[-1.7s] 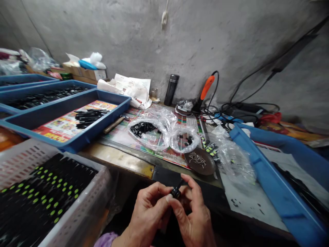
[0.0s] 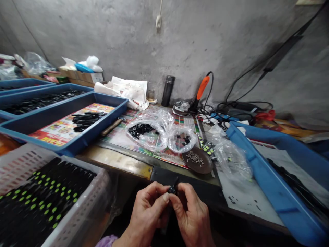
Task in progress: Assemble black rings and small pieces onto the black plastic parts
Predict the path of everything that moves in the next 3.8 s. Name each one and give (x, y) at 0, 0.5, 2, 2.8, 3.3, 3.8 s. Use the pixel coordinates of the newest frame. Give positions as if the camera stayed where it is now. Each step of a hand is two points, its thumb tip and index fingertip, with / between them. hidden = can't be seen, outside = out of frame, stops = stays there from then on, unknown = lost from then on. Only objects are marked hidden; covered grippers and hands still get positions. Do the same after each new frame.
black plastic part with green round cap: (171, 193) (170, 192) (161, 191) (155, 190) (156, 193) (156, 194)
left hand: (175, 193)/(170, 197) (173, 191)/(168, 194) (165, 188)/(162, 183) (161, 195)/(156, 194) (162, 196)/(158, 197) (161, 197)/(158, 198)
right hand: (174, 195)/(175, 190) (172, 192)/(172, 193) (171, 195)/(171, 202) (155, 207)/(156, 219) (156, 209)/(158, 223) (158, 209)/(160, 223)

